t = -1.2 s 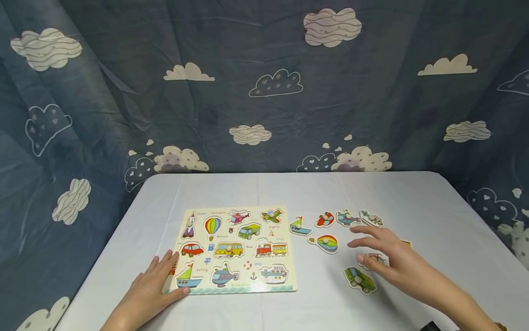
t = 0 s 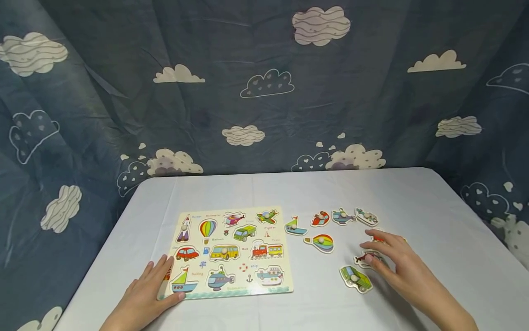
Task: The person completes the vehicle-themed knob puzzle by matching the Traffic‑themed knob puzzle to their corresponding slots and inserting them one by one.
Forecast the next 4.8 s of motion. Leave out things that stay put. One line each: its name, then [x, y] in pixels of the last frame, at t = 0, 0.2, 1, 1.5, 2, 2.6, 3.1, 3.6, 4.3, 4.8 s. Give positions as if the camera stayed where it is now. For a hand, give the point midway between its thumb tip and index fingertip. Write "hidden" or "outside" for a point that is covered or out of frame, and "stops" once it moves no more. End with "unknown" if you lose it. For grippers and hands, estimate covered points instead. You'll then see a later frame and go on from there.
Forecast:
green truck puzzle piece: [356, 279] [356, 279] [356, 279] [354, 278] [354, 277] [353, 278] [353, 275] [347, 272] [333, 269] [314, 257]
right hand: [366, 254] [366, 257] [364, 276] [361, 280] [358, 279] [357, 279] [359, 276] [353, 275] [339, 270] [322, 257]

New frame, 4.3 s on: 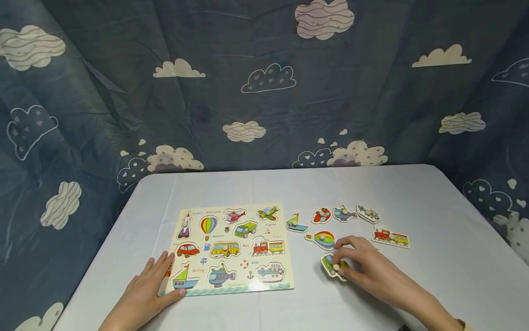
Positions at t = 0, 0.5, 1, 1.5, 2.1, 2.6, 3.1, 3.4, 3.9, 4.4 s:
green truck puzzle piece: [334, 267] [315, 254] [301, 241] [286, 232] [267, 226] [255, 225] [248, 228] stops
right hand: [340, 268] [324, 255] [309, 242] [295, 233] [276, 225] [264, 222] [257, 226] [253, 229] [252, 229] [263, 223]

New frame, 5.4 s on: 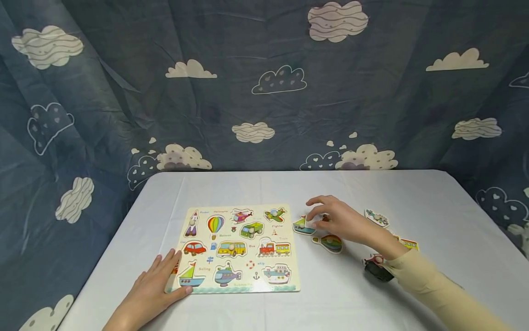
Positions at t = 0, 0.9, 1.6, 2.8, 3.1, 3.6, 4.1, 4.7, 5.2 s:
rainbow hot-air balloon puzzle piece: [330, 243] [329, 243] [329, 243] [307, 238] [300, 235] [287, 230] [273, 225] [256, 222] [242, 221]
right hand: [317, 225] [336, 242] [335, 242] [315, 237] [309, 236] [296, 232] [281, 227] [265, 222] [250, 222]

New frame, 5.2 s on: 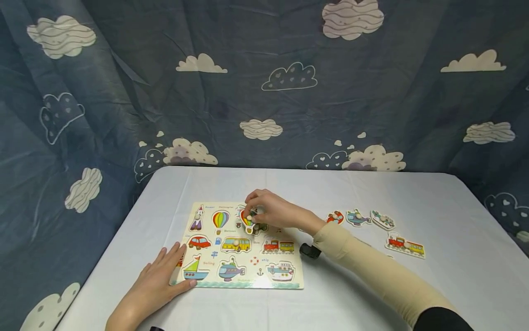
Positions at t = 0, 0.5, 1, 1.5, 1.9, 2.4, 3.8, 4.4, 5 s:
rainbow hot-air balloon puzzle piece: [248, 218] [236, 218] [224, 218] stops
right hand: [256, 219] [244, 217] [233, 216] [228, 219] [226, 219] [227, 220] [259, 213] [280, 212] [308, 216]

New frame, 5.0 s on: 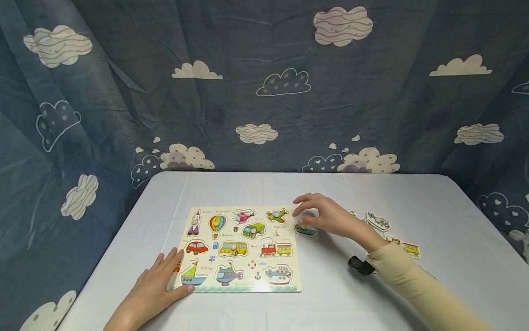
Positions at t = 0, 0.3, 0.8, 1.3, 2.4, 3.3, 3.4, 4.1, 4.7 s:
sailboat puzzle piece: [305, 227] [305, 227] [305, 227] [304, 226] [281, 232] [241, 242] [237, 243] [210, 256] [197, 269]
right hand: [304, 219] [308, 225] [310, 227] [310, 227] [286, 232] [247, 242] [243, 243] [216, 257] [203, 269]

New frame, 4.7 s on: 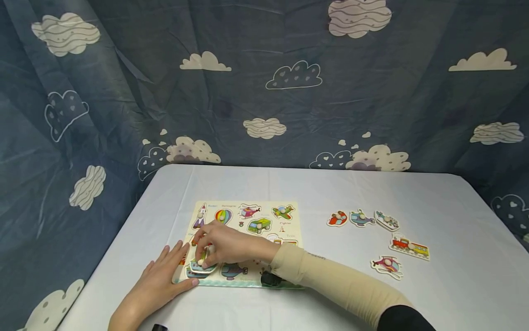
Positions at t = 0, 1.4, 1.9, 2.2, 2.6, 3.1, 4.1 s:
right hand: [208, 263] [205, 269] [204, 268] [205, 268] [204, 268] [209, 260] [243, 248]

